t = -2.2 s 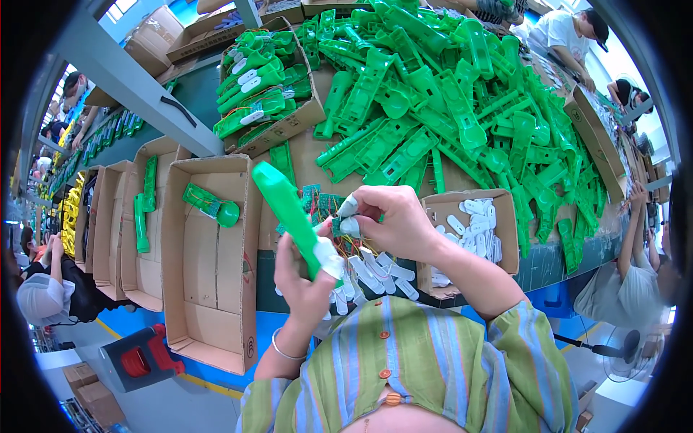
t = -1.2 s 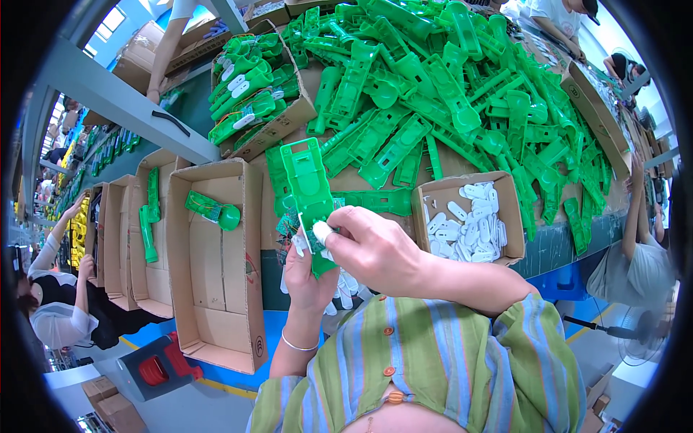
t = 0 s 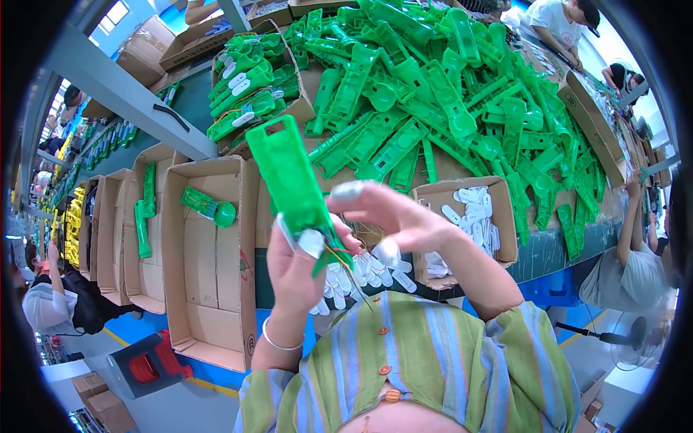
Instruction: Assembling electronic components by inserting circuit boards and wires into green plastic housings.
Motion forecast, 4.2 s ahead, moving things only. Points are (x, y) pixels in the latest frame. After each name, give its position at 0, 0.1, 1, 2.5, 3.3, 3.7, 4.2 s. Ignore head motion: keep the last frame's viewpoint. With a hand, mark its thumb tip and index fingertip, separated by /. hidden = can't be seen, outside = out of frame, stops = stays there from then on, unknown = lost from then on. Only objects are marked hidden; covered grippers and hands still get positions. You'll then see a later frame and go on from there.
green plastic housing: (292, 189) (285, 183) (315, 188) (316, 200) (352, 244) (256, 227) (206, 246)
circuit board with wires: (321, 238) (314, 229) (329, 231) (334, 237) (347, 285) (272, 266) hidden
left hand: (318, 238)/(325, 206) (301, 224)/(309, 193) (342, 238)/(330, 207) (354, 246)/(326, 218) (351, 291)/(347, 235) (277, 272)/(260, 235) (289, 191)/(272, 182)
right hand: (364, 257)/(338, 206) (361, 272)/(333, 243) (363, 226)/(362, 206) (354, 251)/(352, 227) (364, 213)/(354, 191) (329, 187)/(312, 169) (316, 165)/(314, 158)

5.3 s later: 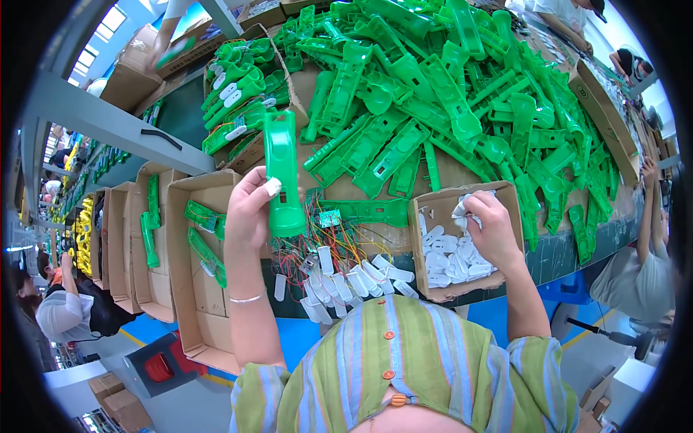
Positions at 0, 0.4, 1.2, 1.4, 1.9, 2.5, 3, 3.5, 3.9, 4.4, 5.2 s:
green plastic housing: (283, 175) (333, 212) (318, 232) (232, 236) (261, 245) (257, 244) (295, 231) (295, 225) (312, 225) (329, 235) (303, 208)
circuit board with wires: hidden hidden hidden hidden (335, 233) (330, 250) (311, 265) (313, 259) (328, 249) (341, 270) (315, 242)
white oval plastic piece: (461, 212) (361, 230) (344, 252) (253, 243) (286, 255) (289, 264) (297, 255) (299, 254) (314, 241) (320, 269) (300, 241)
left hand: (281, 186)/(283, 178) (320, 232)/(329, 198) (350, 260)/(314, 214) (267, 251)/(256, 219) (289, 259)/(284, 230) (298, 267)/(286, 219) (290, 261)/(310, 231) (300, 263)/(315, 236) (318, 259)/(324, 226) (344, 271)/(335, 240) (313, 251)/(305, 205)
right hand: (471, 217)/(466, 209) (363, 222)/(361, 202) (348, 244)/(351, 237) (352, 197)/(344, 187) (357, 219)/(347, 211) (349, 240)/(348, 233) (334, 264)/(323, 252) (342, 279)/(328, 259) (354, 269)/(347, 251) (357, 272)/(359, 243) (411, 207)/(404, 200)

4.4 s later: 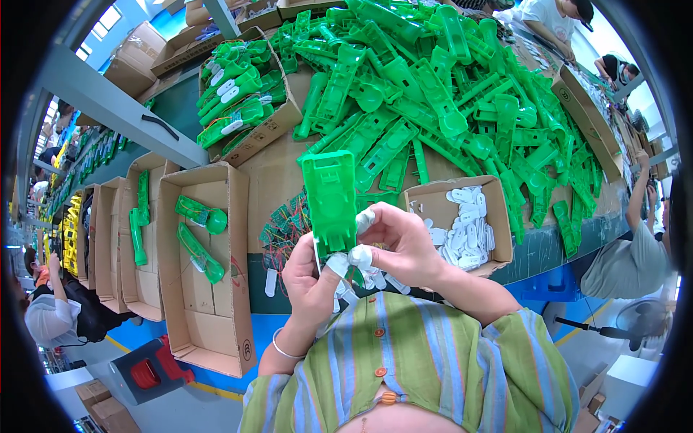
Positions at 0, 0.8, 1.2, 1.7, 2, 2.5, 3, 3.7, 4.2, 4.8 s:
green plastic housing: (331, 211) (306, 188) (312, 199) (304, 203) (308, 212) (308, 212) (299, 216) (338, 228) (339, 245) (196, 220)
circuit board with wires: (338, 255) (311, 231) (325, 245) (322, 247) (318, 246) (321, 250) (305, 252) (341, 267) (335, 281) (205, 229)
white oval plastic piece: (317, 254) (296, 230) (312, 248) (312, 251) (299, 240) (306, 246) (286, 243) (328, 259) (319, 276) hidden
left hand: (340, 256)/(332, 227) (308, 241)/(302, 195) (334, 256)/(323, 214) (346, 251)/(322, 222) (313, 258)/(315, 213) (296, 255)/(324, 226) (270, 254)/(312, 224) (344, 267)/(337, 228) (338, 286)/(335, 234) (206, 225)/(193, 212)
right hand: (354, 257)/(355, 229) (404, 197)/(397, 190) (343, 256)/(344, 231) (344, 258)/(341, 236) (371, 254)/(352, 229) (346, 269)/(337, 255) (364, 274)/(345, 270) (358, 196)/(341, 181) (357, 221)/(340, 187) (323, 117)/(330, 102)

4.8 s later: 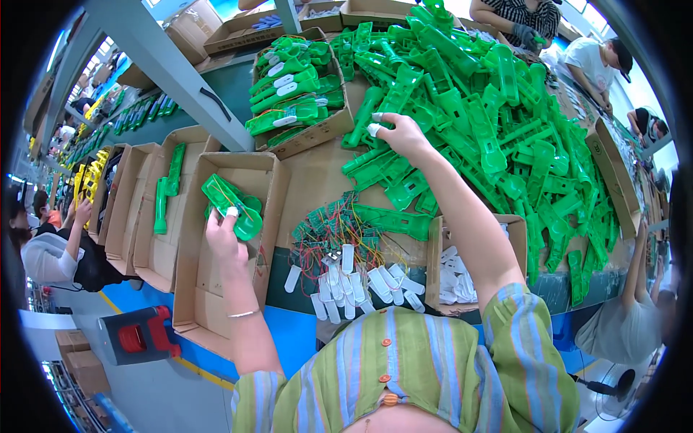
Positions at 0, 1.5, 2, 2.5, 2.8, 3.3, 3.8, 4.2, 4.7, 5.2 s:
green plastic housing: (227, 204) (235, 218) stops
green plastic housing: (394, 102) (362, 219) (352, 228) (349, 234) (351, 234) (293, 225) (300, 224) (300, 210) (329, 201) (333, 209)
circuit board with wires: (238, 214) (240, 233) stops
circuit board with wires: hidden hidden hidden hidden hidden (362, 210) (347, 191) (354, 215) (338, 240) (340, 247)
white oval plastic piece: hidden (444, 235) (372, 256) (369, 255) (363, 258) (300, 239) (309, 237) (320, 240) (319, 234) (323, 238)
left hand: (238, 210)/(227, 196) (378, 263)/(346, 209) (373, 271)/(339, 216) (367, 271)/(335, 217) (371, 275)/(333, 220) (299, 245)/(301, 223) (308, 243)/(310, 221) (328, 238)/(318, 201) (316, 238)/(335, 215) (311, 247)/(336, 224)
right hand: (371, 131)/(378, 118) (442, 251)/(434, 245) (376, 260)/(377, 247) (374, 263)/(378, 256) (368, 261)/(372, 256) (373, 205)/(370, 201) (357, 188)/(354, 173) (366, 214)/(367, 200) (354, 241)/(356, 229) (357, 253)/(354, 240)

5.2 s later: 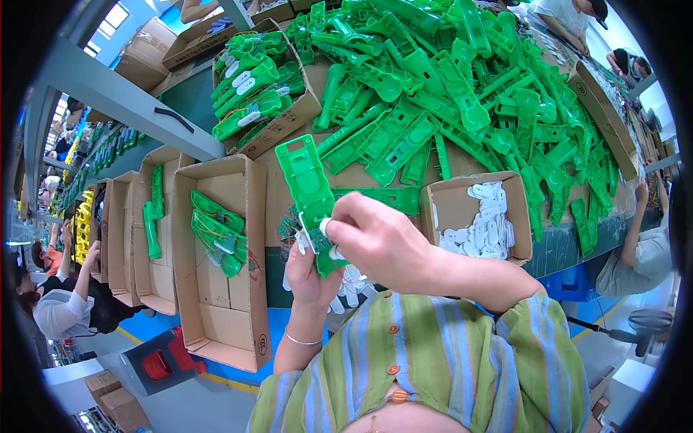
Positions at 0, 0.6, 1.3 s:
green plastic housing: (311, 200) (322, 194) (336, 213)
circuit board with wires: (324, 240) (335, 238) (344, 257)
white oval plastic piece: (306, 233) (320, 230) (325, 257)
left hand: (296, 245)/(318, 215) (322, 243)/(324, 212) (342, 254)/(343, 234)
right hand: (344, 243)/(337, 230) (359, 254)/(352, 237) (362, 252)/(361, 236)

